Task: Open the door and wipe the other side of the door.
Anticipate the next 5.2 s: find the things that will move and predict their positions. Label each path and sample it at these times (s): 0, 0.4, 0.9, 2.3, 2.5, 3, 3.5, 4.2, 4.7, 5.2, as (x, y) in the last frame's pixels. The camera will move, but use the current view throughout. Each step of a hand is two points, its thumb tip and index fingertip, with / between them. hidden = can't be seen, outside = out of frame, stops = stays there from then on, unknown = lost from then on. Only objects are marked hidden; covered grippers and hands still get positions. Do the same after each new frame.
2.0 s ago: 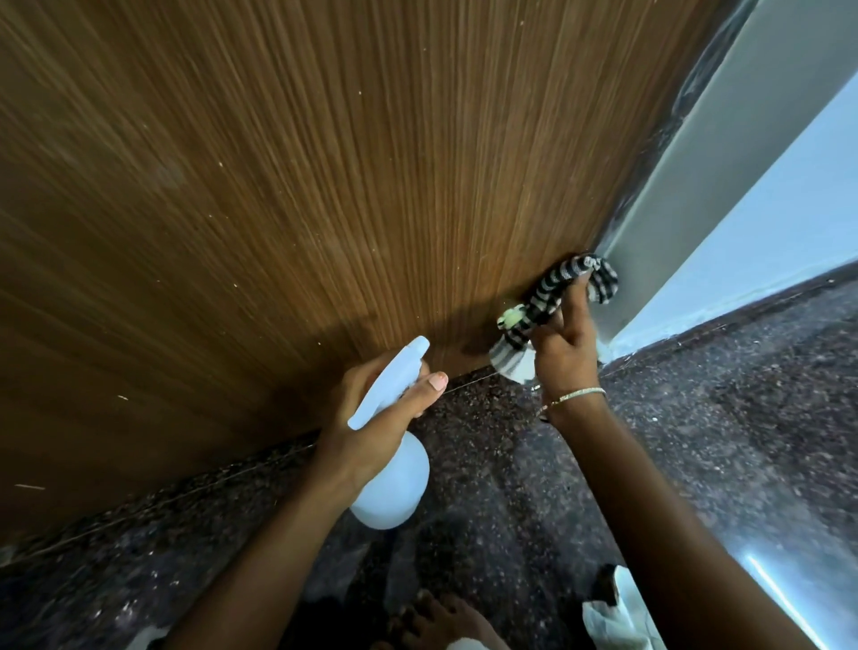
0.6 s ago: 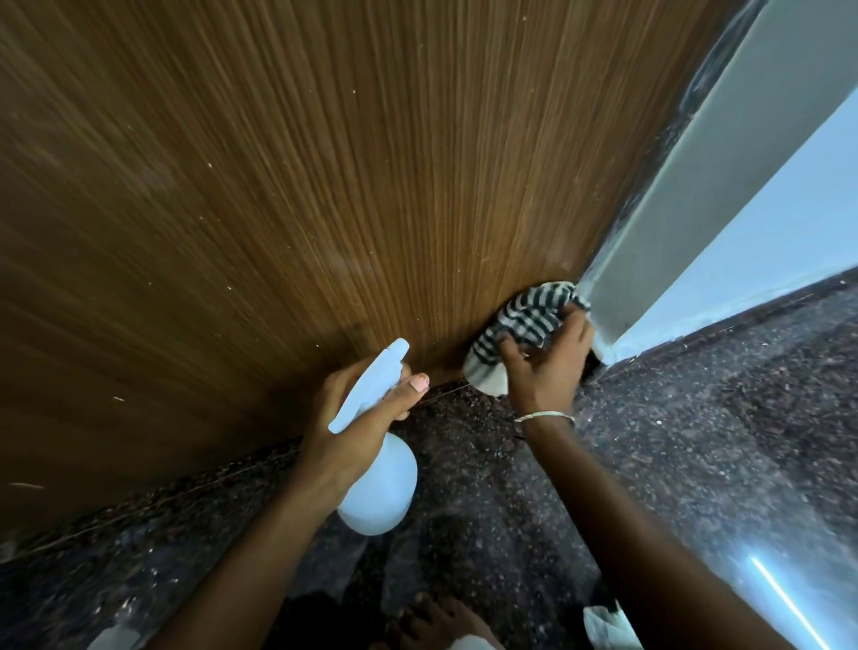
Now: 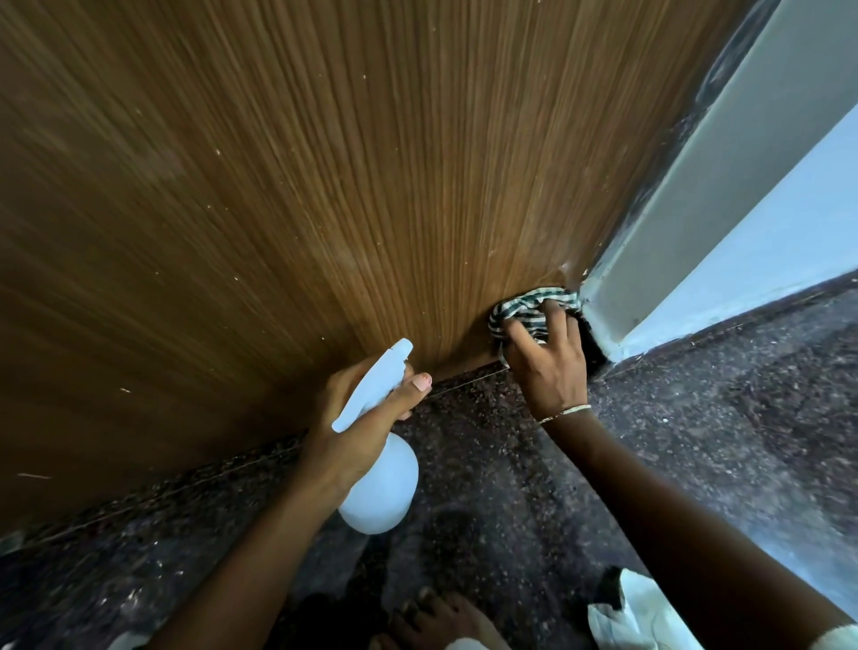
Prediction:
white spray bottle: (378, 453) (385, 450) (379, 457) (395, 459) (401, 454) (412, 464) (411, 461) (391, 446) (441, 359) hidden
checkered cleaning cloth: (531, 312) (507, 328) (510, 330) (527, 318) (501, 335) (506, 359) (579, 283) (504, 357) (595, 296) hidden
left hand: (422, 383)/(411, 394) (435, 375)/(419, 390) (425, 381)/(417, 393) (448, 382)/(437, 394) (456, 380)/(445, 388) (467, 386)/(455, 393) (464, 380)/(453, 394) (437, 369)/(427, 386) (513, 258)/(487, 295) unknown
right hand: (513, 342)/(514, 319) (514, 326)/(527, 313) (505, 331)/(534, 308) (511, 337)/(535, 302) (512, 327)/(545, 317) (520, 351)/(539, 326) (566, 323)/(586, 279) (503, 367)/(504, 343) (640, 293)/(609, 271) unknown

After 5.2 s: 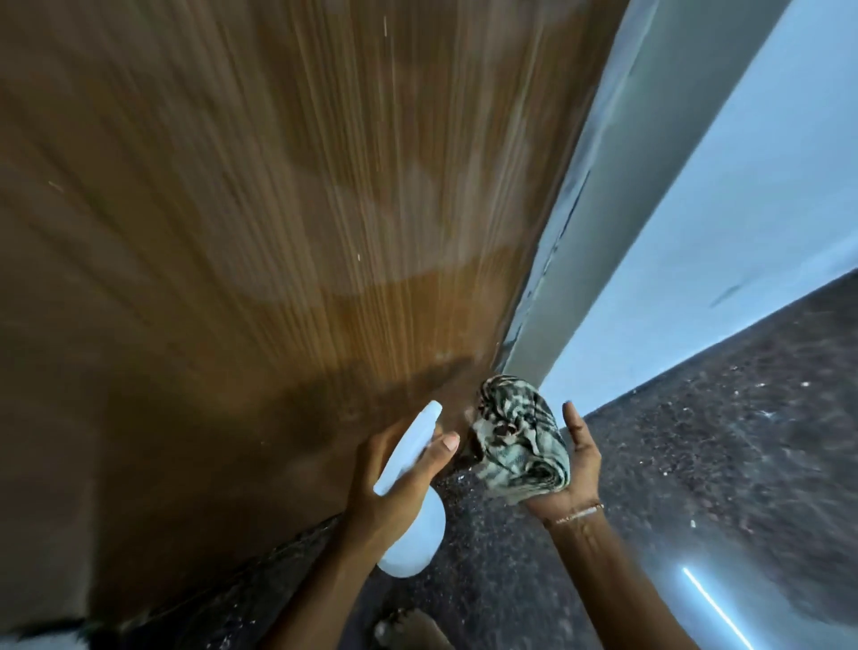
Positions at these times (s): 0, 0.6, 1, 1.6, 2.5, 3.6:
checkered cleaning cloth: (519, 437) outside outside outside outside outside

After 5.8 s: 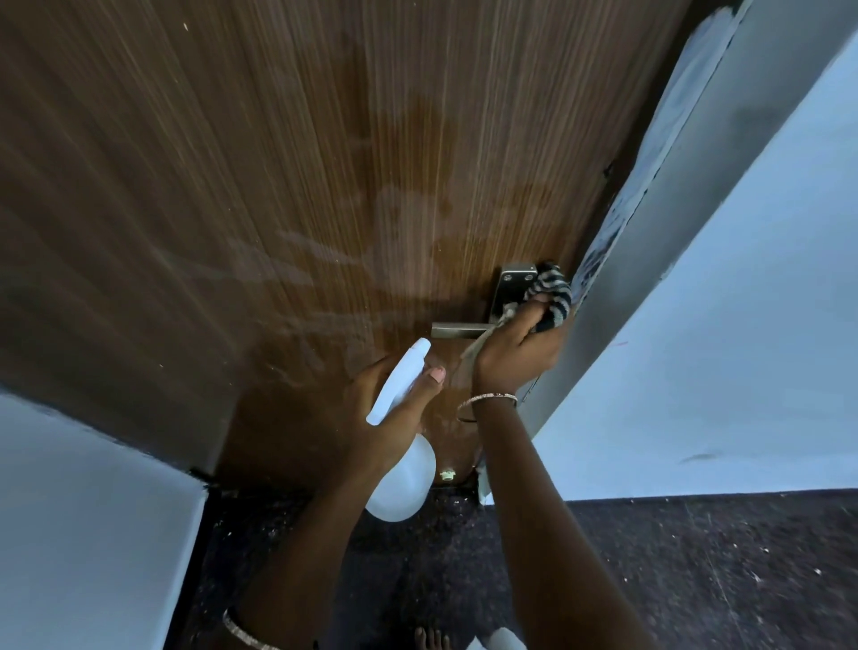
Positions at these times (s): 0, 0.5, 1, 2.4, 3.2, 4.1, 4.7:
white spray bottle: (399, 442) (398, 433) (355, 447) (368, 434) (373, 443) (377, 455) (410, 445)
checkered cleaning cloth: (546, 295) (522, 336) (451, 386) (475, 317) (481, 364) (529, 292) (523, 330)
left hand: (443, 367)/(420, 356) (430, 358)/(413, 360) (388, 376)/(385, 384) (399, 367)/(392, 365) (406, 376)/(400, 382) (409, 387)/(402, 397) (454, 371)/(427, 362)
right hand: (550, 304)/(549, 294) (539, 309)/(534, 321) (474, 354)/(459, 349) (427, 354)/(443, 358) (459, 400)/(476, 364) (494, 296)/(524, 300) (562, 306)/(535, 317)

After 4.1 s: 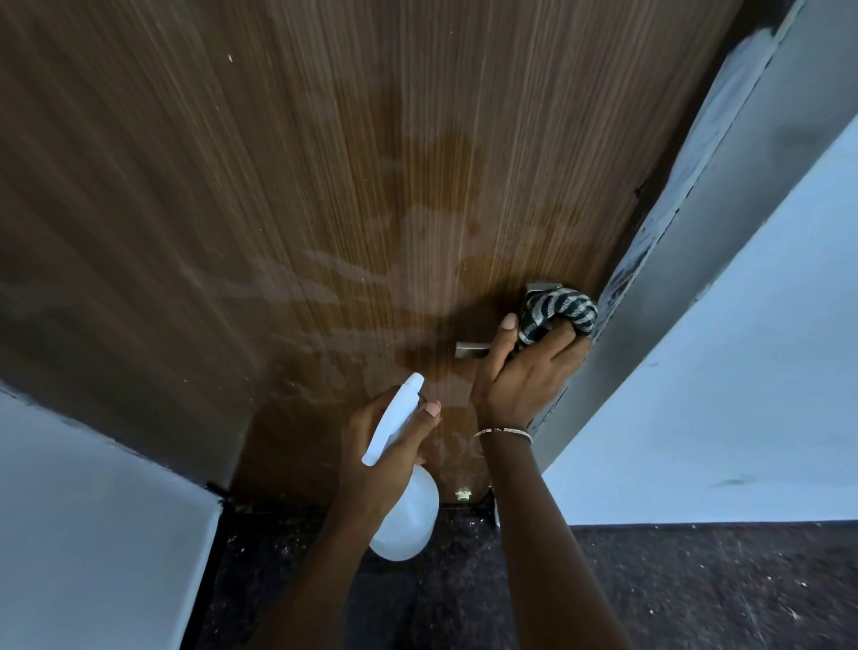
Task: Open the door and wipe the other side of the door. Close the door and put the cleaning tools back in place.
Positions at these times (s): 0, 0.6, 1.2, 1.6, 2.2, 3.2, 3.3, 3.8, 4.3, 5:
white spray bottle: (401, 477) (436, 467) (429, 465) (425, 471) (432, 517) outside outside outside outside outside
checkered cleaning cloth: (555, 311) (547, 349) (561, 305) (565, 311) (455, 344) (657, 523) (625, 541) outside outside hidden
brown wooden door: (369, 228) (369, 228) (369, 228) (369, 228) (372, 250) (623, 478) (517, 492) outside hidden hidden
left hand: (434, 407)/(426, 417) (481, 392)/(452, 382) (464, 389)/(445, 382) (457, 391)/(436, 377) (447, 427)/(417, 412) outside outside outside outside unknown
right hand: (519, 315)/(550, 319) (589, 325)/(560, 336) (541, 308)/(556, 312) (549, 322)/(545, 318) (449, 337)/(459, 331) (626, 489)/(601, 449) (584, 523)/(527, 484) outside outside outside

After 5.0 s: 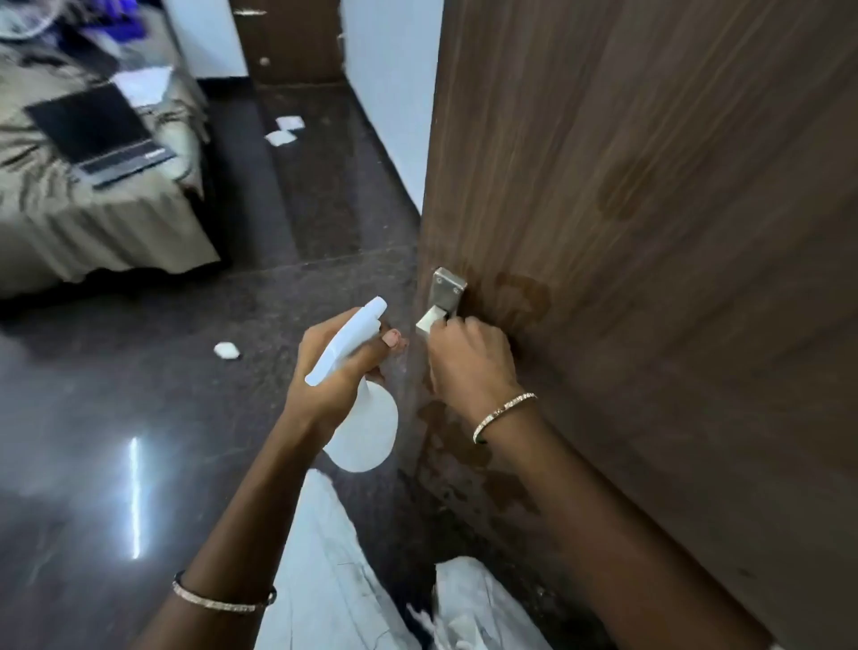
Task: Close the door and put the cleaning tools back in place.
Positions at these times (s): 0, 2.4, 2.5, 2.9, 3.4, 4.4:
white spray bottle: (357, 395) hidden hidden hidden outside outside

